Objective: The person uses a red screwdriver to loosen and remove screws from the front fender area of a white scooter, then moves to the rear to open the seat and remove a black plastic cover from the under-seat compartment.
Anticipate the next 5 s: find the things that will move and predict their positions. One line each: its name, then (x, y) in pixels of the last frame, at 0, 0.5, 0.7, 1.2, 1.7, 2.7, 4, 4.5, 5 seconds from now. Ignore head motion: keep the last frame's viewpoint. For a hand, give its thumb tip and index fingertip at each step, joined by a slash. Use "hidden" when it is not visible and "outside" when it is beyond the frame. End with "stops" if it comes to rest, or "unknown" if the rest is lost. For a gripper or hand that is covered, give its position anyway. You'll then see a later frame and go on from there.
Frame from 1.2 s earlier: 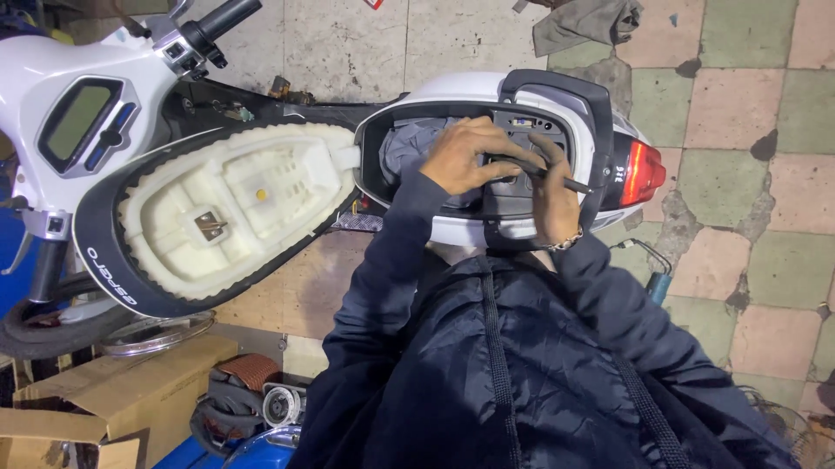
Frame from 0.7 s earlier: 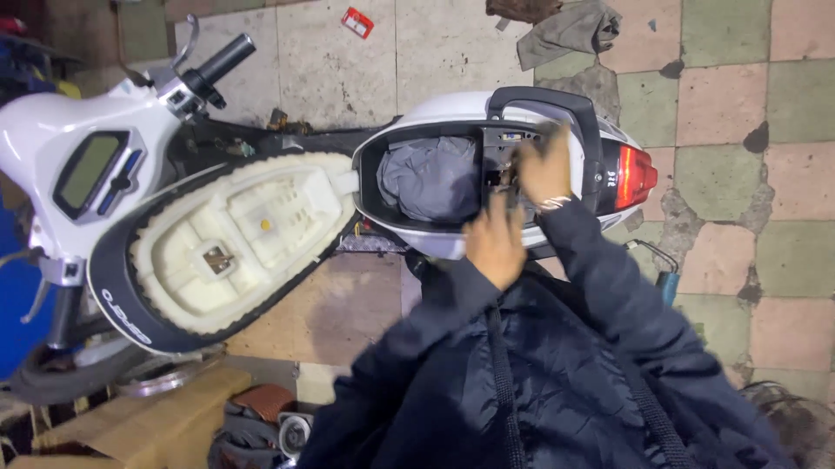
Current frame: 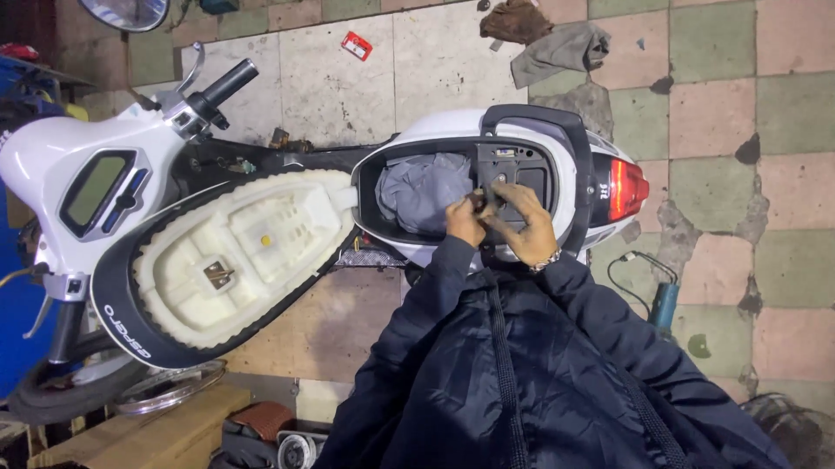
black T-handle socket wrench: (496, 205) (504, 203) (505, 201) (510, 202) (505, 195) (509, 197) (602, 212) (552, 157) (529, 141)
left hand: (496, 208)/(493, 201) (492, 207)/(498, 201) (496, 199)/(500, 195) (496, 213)/(502, 203) (496, 210)/(499, 209) (489, 211)/(496, 200) (522, 211)/(533, 200) (498, 186)/(510, 170) (490, 175)/(496, 173)
right hand: (484, 220)/(498, 185) (495, 205)/(501, 195) (499, 201)/(501, 196) (501, 203)/(507, 201) (503, 203)/(505, 195) (508, 203)/(510, 200) (563, 204)/(564, 203) (528, 160)/(531, 159) (516, 156)/(522, 162)

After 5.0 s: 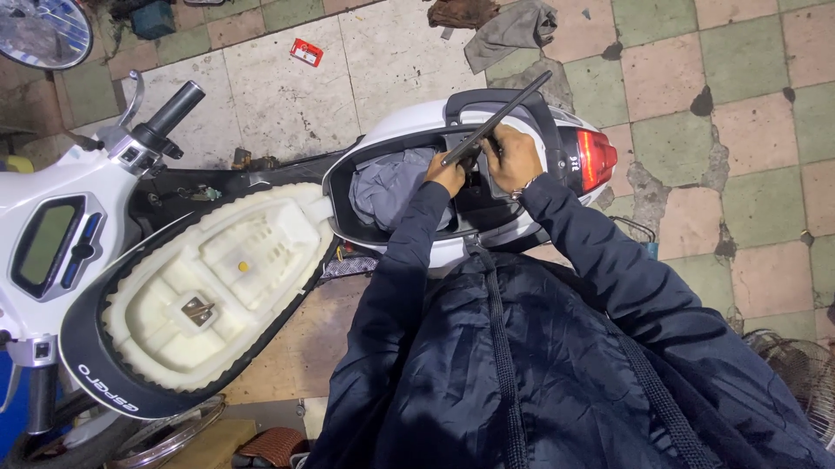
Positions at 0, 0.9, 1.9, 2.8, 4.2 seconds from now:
black T-handle socket wrench: (493, 124) (471, 147) (472, 151) (474, 138) (477, 154)
left hand: (459, 163)/(466, 160) (475, 169)/(474, 173) (463, 160)/(459, 154) (460, 160)/(467, 151) (473, 179)/(465, 148)
right hand: (482, 141)/(489, 146) (455, 138)/(456, 146) (462, 154)/(470, 145) (473, 150)/(474, 142) (483, 148)/(486, 144)

